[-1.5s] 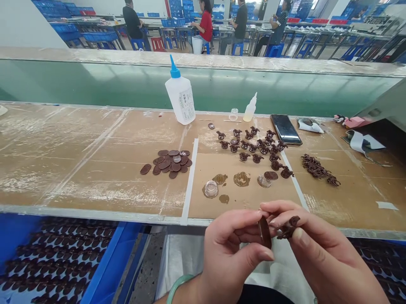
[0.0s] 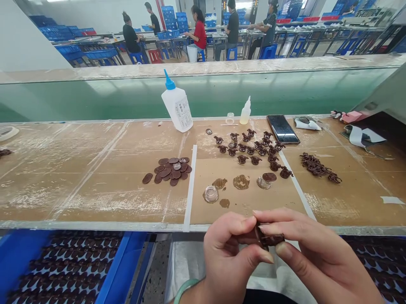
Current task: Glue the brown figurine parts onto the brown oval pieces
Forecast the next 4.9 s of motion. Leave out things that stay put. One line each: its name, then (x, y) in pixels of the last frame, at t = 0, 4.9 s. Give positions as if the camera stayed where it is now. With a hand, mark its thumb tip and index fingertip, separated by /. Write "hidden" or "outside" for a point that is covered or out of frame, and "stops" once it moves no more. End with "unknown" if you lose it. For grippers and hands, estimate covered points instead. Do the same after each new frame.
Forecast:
brown oval piece: (261, 237) (241, 254)
left hand: (276, 260)/(257, 229) (262, 282)/(243, 245)

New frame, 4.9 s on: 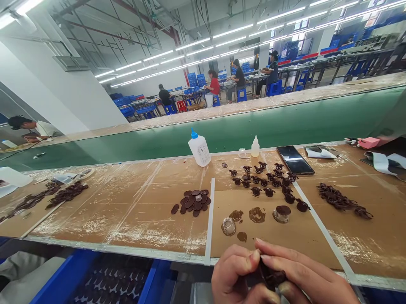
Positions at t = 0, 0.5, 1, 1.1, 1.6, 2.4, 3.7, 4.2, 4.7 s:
brown oval piece: (255, 277) (256, 276) (256, 273) (262, 261) (257, 250) (262, 253) (271, 243) stops
brown horse figurine: hidden hidden (274, 272) (273, 265) (262, 253) (267, 256) (274, 245) stops
left hand: outside/(257, 269) (279, 302)/(260, 266) (280, 300)/(261, 264) (268, 284)/(255, 252) (257, 263)/(254, 241) (264, 265)/(257, 251) (256, 254)/(259, 237) stops

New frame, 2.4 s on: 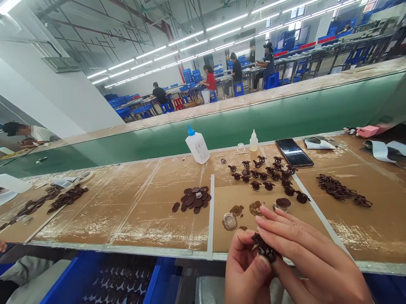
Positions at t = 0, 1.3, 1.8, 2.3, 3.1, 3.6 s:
brown oval piece: (262, 247) (270, 236) stops
brown horse figurine: (266, 250) (273, 238) stops
left hand: (264, 258)/(257, 245) (255, 248)/(259, 231) (256, 248)/(261, 231) (255, 248)/(261, 232) (260, 248)/(262, 232) (273, 251)/(265, 233)
right hand: (282, 245)/(261, 240) (286, 234)/(267, 229) (286, 233)/(268, 229) (286, 233)/(268, 226) (285, 234)/(267, 226) (284, 236)/(268, 228)

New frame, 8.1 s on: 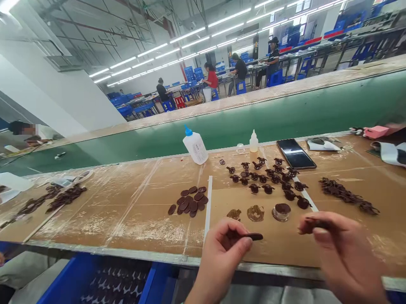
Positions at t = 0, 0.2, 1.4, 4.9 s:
brown oval piece: (252, 236) (268, 258) (285, 288) hidden
brown horse figurine: (318, 223) (285, 228) (298, 238) (283, 204)
left hand: (250, 236)/(245, 237) (267, 250)/(268, 244) outside/(280, 272) unknown
right hand: (302, 226)/(293, 222) (283, 233)/(275, 225) (298, 238)/(290, 241) (281, 210)/(289, 210)

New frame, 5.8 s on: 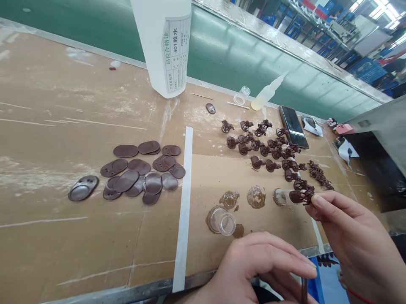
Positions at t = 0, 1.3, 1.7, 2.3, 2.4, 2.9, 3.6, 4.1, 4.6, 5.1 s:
brown oval piece: hidden hidden hidden (304, 289) (305, 289) (304, 291) (305, 287) outside outside hidden
brown horse figurine: (304, 196) (302, 196) (302, 196) (303, 192) (304, 192) (298, 194) (341, 231) (374, 295) outside outside
right hand: (310, 196)/(312, 206) (302, 205)/(305, 207) (301, 206)/(305, 208) unknown

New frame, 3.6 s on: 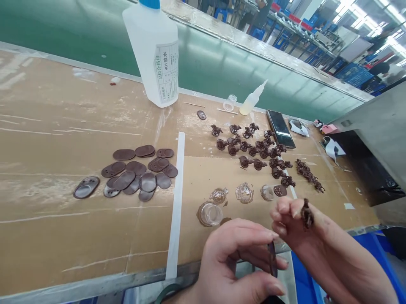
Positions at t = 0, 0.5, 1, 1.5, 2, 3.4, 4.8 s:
brown oval piece: (273, 260) outside outside outside outside outside outside
brown horse figurine: (307, 214) (327, 262) (338, 298) outside outside outside outside
left hand: (292, 303)/(275, 240) outside/(305, 282) outside outside outside outside outside
right hand: (310, 212)/(290, 215) (331, 256)/(307, 253) (344, 303)/(329, 303) outside outside outside outside

